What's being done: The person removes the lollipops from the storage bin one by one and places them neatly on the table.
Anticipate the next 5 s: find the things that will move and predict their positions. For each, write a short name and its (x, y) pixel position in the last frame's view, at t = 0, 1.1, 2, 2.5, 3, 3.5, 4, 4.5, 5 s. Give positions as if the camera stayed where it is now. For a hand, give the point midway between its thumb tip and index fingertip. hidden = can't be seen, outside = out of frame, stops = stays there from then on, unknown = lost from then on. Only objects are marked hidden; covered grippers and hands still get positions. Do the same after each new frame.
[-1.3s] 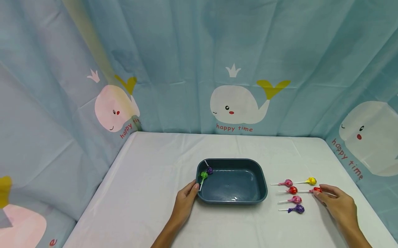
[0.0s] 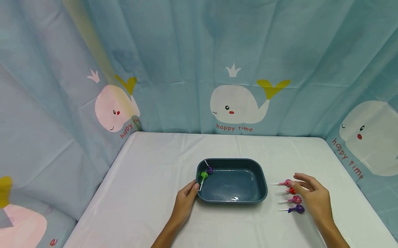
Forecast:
right hand: (291, 178) (254, 170) (227, 168) (219, 167) (212, 169) (208, 170) (205, 172) stops

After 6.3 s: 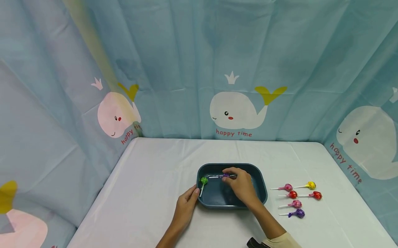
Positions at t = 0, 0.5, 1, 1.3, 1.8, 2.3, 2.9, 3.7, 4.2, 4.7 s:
purple lollipop: (224, 176) (232, 178) (245, 179) (253, 181) (266, 183) (280, 186) (299, 191) (318, 202) stops
right hand: (219, 176) (230, 177) (244, 178) (252, 178) (266, 182) (280, 185) (301, 191) (322, 202) (325, 205) (325, 205)

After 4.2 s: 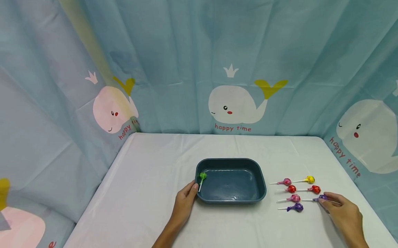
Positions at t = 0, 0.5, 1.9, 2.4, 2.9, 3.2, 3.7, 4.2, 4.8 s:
right hand: (323, 199) (323, 199) (276, 177) (259, 175) (239, 175) (230, 175) (216, 175) (208, 175) (200, 177)

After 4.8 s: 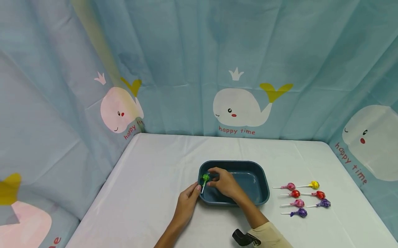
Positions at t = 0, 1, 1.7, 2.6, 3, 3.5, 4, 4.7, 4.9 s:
green lollipop: (205, 180) (207, 185) (212, 186) (230, 182) (238, 182) (251, 184) (262, 185) (281, 191) (288, 193)
right hand: (203, 179) (203, 184) (208, 186) (227, 181) (236, 182) (249, 182) (262, 183) (281, 188) (288, 190)

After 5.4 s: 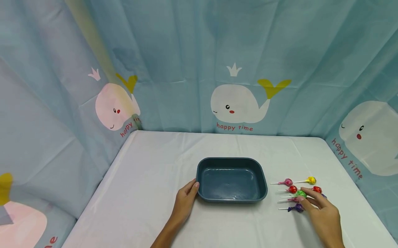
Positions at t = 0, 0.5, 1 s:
green lollipop: (298, 195) (314, 202) (324, 209)
right hand: (300, 193) (316, 202) (327, 211)

